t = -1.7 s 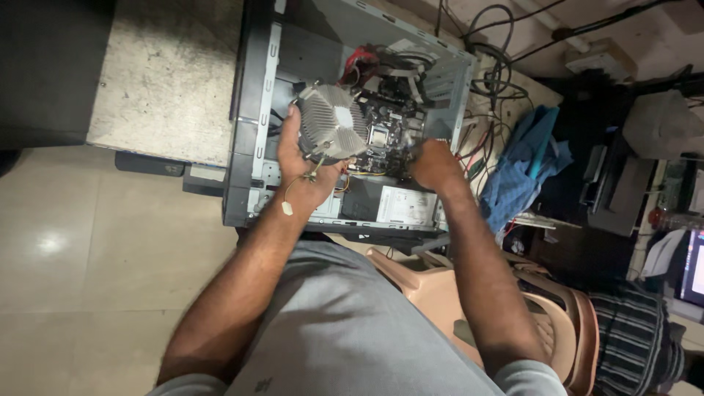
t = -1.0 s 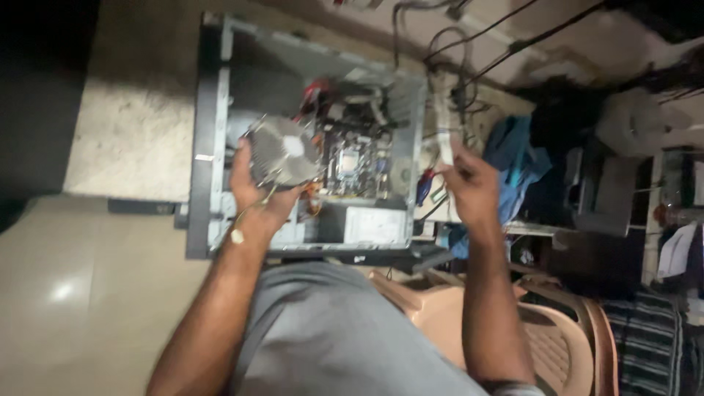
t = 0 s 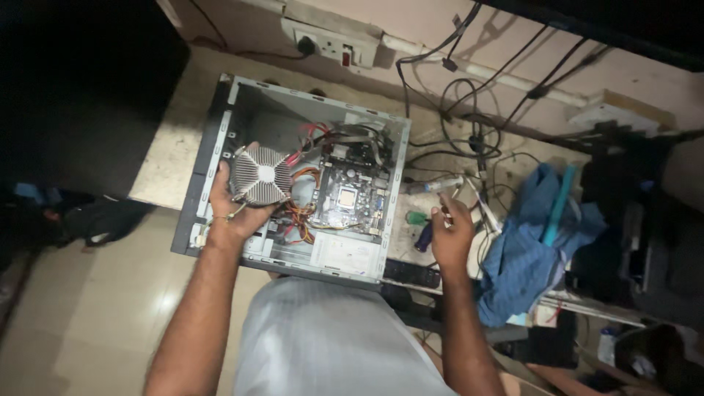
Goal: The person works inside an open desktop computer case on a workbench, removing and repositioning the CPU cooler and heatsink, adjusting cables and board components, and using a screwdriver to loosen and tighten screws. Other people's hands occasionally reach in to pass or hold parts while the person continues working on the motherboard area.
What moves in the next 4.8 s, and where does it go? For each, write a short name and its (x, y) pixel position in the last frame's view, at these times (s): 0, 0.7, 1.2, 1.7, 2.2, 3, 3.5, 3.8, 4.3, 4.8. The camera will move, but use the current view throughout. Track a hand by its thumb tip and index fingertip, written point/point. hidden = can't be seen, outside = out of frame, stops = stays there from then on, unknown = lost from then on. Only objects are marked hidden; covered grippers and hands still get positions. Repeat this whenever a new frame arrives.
CPU cooler with heatsink and fan: (261, 176) (330, 226) (427, 324) (475, 327) (377, 168) (408, 194) (413, 193) (426, 190) (409, 169) (377, 180)
left hand: (217, 160)/(256, 145) (279, 210)/(327, 177) (333, 310)/(412, 237) (379, 303)/(471, 225) (345, 141)/(368, 121) (391, 240)/(395, 134) (367, 215)/(437, 171) (382, 199)/(460, 157) (391, 202)/(418, 114) (371, 199)/(390, 130)
right hand: (435, 212)/(442, 196) (337, 272)/(370, 192) (445, 393)/(503, 267) (551, 263)/(519, 238) (391, 229)/(443, 128) (407, 241)/(450, 165) (453, 237)/(434, 166) (442, 231)/(446, 158) (400, 209)/(432, 140) (374, 195)/(379, 142)

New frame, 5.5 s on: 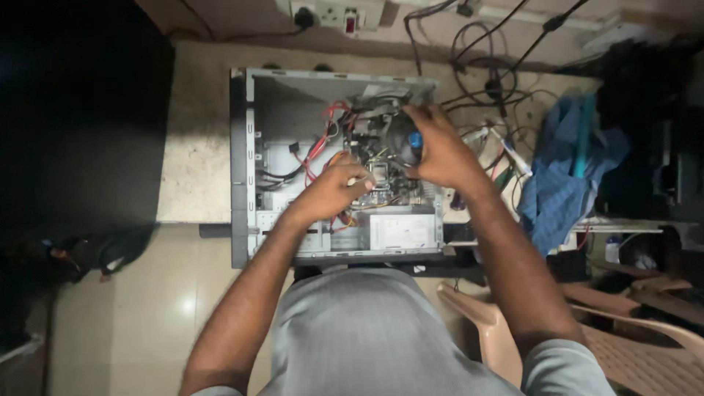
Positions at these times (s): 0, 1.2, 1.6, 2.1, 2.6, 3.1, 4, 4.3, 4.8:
CPU cooler with heatsink and fan: (409, 141) (401, 154) (402, 175) (396, 163) (390, 173) (380, 182) (352, 184) (346, 183) (351, 179)
left hand: (370, 186)/(372, 181) (360, 210)/(361, 206) (360, 222)/(364, 223) (363, 213)/(366, 209) (351, 226)/(357, 227) (343, 231)/(344, 235) (320, 221)/(321, 216) (315, 232)/(310, 226) (319, 223)/(314, 218)
right hand: (406, 173)/(406, 105) (409, 188)/(385, 117) (414, 200)/(395, 144) (412, 178)/(392, 136) (414, 187)/(388, 142) (395, 194)/(369, 150) (368, 192)/(354, 153) (364, 194)/(351, 154) (368, 191)/(354, 150)

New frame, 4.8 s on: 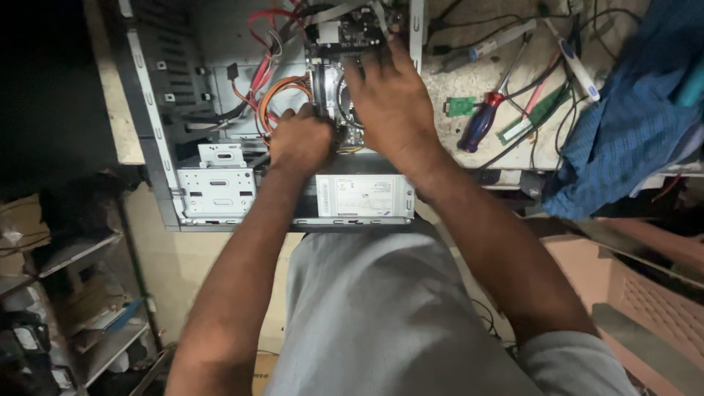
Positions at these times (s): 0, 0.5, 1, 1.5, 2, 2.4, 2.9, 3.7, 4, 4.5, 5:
CPU cooler with heatsink and fan: (351, 97) (346, 93) (349, 92) (360, 81) (360, 84) (353, 92) (347, 95) (371, 94) (397, 94) (407, 85) (423, 72)
left hand: (326, 147)/(321, 140) (325, 143)/(321, 138) (324, 140)/(319, 137) (327, 125)/(325, 120) (332, 127)/(331, 123) (328, 131)/(325, 124) (327, 138)/(321, 130) (282, 98)/(280, 87) (307, 99)/(305, 90) (346, 79)/(347, 70) (356, 70)/(357, 64)
right hand: (374, 111)/(352, 56) (370, 119)/(349, 53) (372, 123)/(353, 50) (378, 93)/(366, 42) (385, 117)/(368, 54) (378, 116)/(363, 58) (374, 119)/(355, 61) (392, 118)/(371, 65) (423, 117)/(391, 53) (431, 113)/(402, 45) (448, 91)/(420, 30)

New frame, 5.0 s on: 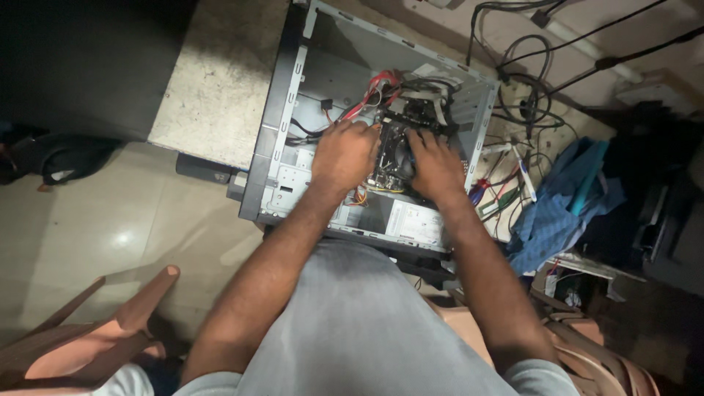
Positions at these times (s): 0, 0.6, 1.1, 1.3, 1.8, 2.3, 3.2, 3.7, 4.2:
CPU cooler with heatsink and fan: (405, 158) (396, 159) (388, 163) (388, 161) (399, 163) stops
left hand: (374, 141)/(374, 137) (383, 173)/(373, 144) (397, 194)/(380, 201) (401, 196)/(389, 187) (420, 207)/(401, 196) stops
right hand: (419, 177)/(411, 130) (410, 176)/(403, 130) (394, 175)/(396, 132) (396, 183)/(397, 135) (407, 184)/(406, 133) stops

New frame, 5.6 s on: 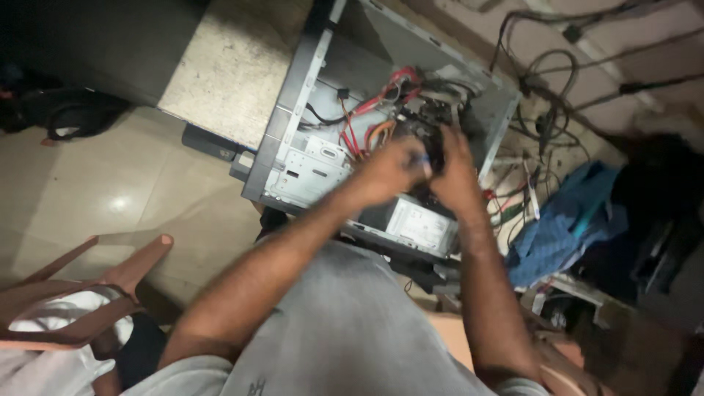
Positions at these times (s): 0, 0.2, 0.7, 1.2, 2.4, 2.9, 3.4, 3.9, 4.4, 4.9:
CPU cooler with heatsink and fan: (425, 157) (422, 159) (420, 156) (403, 153) (395, 147) (396, 148) (396, 147) (397, 148) (396, 149) (380, 151)
left hand: (427, 170)/(422, 164) (413, 126)/(408, 113) (405, 171)/(430, 139) (390, 168)/(417, 133) (377, 158)/(408, 130) (380, 159)/(408, 129) (378, 160)/(409, 129) (379, 159)/(407, 132) (384, 158)/(410, 131) (365, 161)/(396, 133)
right hand: (428, 171)/(439, 123) (450, 163)/(456, 132) (466, 154)/(478, 135) (457, 148)/(474, 130) (452, 140)/(472, 126) (453, 142)/(473, 128) (451, 141)/(471, 127) (452, 142)/(469, 128) (453, 143)/(468, 129) (452, 156)/(458, 148)

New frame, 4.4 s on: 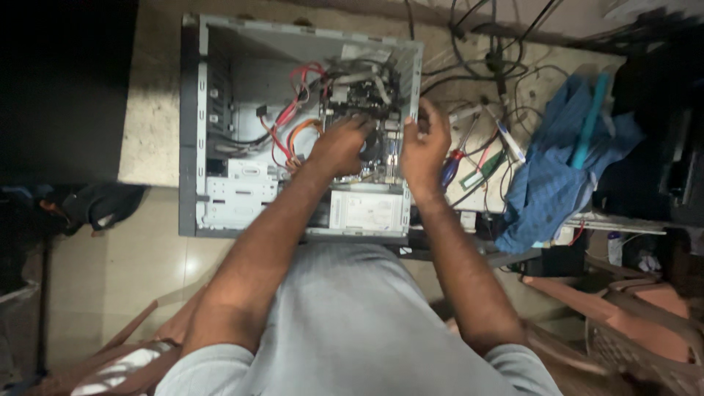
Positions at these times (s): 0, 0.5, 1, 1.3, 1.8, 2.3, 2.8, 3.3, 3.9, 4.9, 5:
CPU cooler with heatsink and fan: (366, 143) (351, 151) (341, 170) (341, 172) (343, 174) (344, 173) (344, 174) (361, 166) (381, 155) (373, 145) (369, 146)
left hand: (358, 156)/(373, 122) (340, 166)/(360, 129) (334, 192)/(350, 144) (332, 195)/(349, 147) (333, 194)/(353, 148) (338, 195)/(354, 146) (334, 195)/(354, 147) (351, 181)/(370, 141) (368, 169)/(389, 129) (344, 175)/(350, 172) (338, 174)/(353, 168)
right hand: (410, 119)/(420, 99) (419, 132)/(425, 121) (362, 224)/(361, 215) (345, 232)/(346, 219) (348, 232)/(349, 219) (348, 229)/(351, 216) (351, 229)/(352, 217) (446, 198)/(448, 192) (433, 170)/(432, 154) (375, 162)/(369, 101) (370, 163)/(363, 103)

